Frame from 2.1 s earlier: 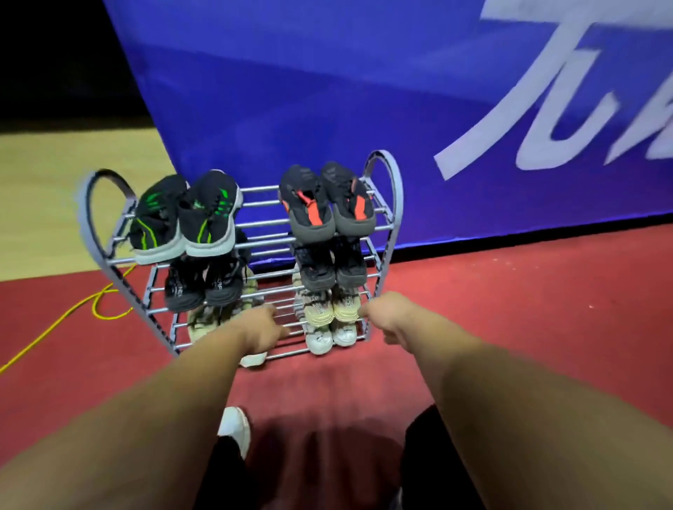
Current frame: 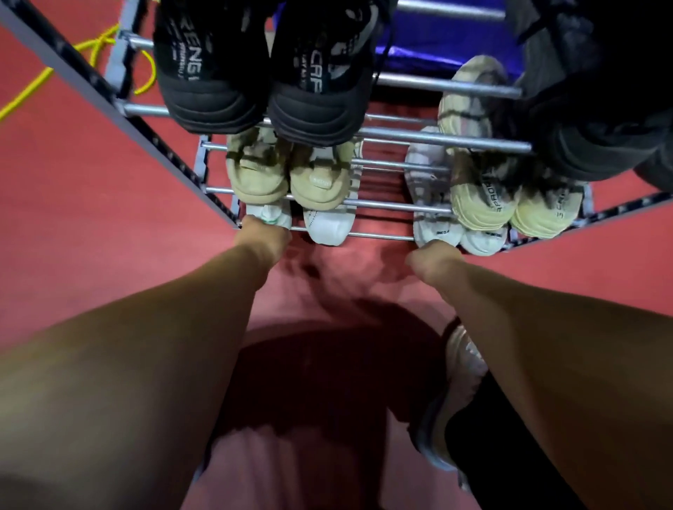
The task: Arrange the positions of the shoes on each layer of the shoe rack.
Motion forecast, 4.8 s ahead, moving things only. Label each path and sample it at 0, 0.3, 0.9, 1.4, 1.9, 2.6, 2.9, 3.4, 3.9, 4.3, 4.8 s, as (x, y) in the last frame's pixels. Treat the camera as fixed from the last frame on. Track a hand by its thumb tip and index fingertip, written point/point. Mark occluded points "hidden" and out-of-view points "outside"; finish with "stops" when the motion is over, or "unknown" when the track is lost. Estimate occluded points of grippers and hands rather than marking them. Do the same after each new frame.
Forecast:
white sneaker with green heel stripe: (333, 210) (333, 210) (333, 210) (327, 212) (359, 241) (390, 347) (415, 374) (393, 386) (383, 356) (362, 335) (360, 271)
left hand: (288, 237)/(275, 231) (295, 246)/(278, 211) (278, 258)/(272, 220) (271, 257)/(251, 228) (235, 299)/(246, 282) (293, 392)/(281, 373) outside/(293, 451) outside (343, 466)/(347, 484) (335, 338)/(327, 396) (252, 264)/(255, 270)
right hand: (410, 266)/(414, 267) (417, 254)/(421, 258) (331, 238)/(337, 240) (317, 224)/(313, 227) (380, 280)/(366, 279) (610, 310)/(539, 249) (640, 243)/(583, 242) (578, 240)/(530, 231) (465, 338)/(439, 348) (357, 365)/(351, 366) (372, 274)/(365, 289)

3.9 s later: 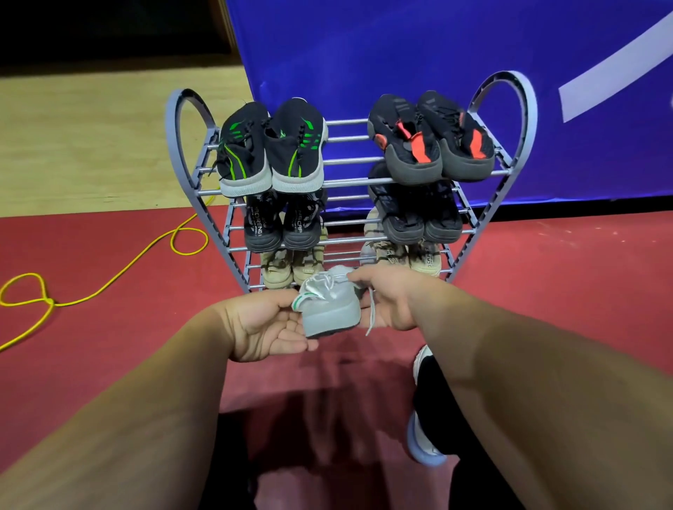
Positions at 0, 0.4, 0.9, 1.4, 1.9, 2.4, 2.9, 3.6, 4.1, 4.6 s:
white sneaker with green heel stripe: (330, 301) (331, 317) (334, 311) (326, 296) (317, 303) stops
left hand: (315, 306)/(321, 330) (317, 312)/(319, 343) (278, 313)/(280, 316) (277, 307)/(275, 310) (280, 310)/(277, 303) (281, 307)/(279, 299) (284, 307)/(282, 303) (337, 331)/(341, 329) (384, 300)/(381, 293) (375, 305)/(376, 299)
right hand: (349, 284)/(345, 292) (327, 319)/(327, 325) (339, 308)/(338, 318) (325, 303)/(326, 296) (319, 304)/(325, 298) (317, 307)/(322, 301) (319, 305)/(322, 299) (380, 290)/(375, 313) (413, 293)/(410, 298) (407, 301)/(404, 303)

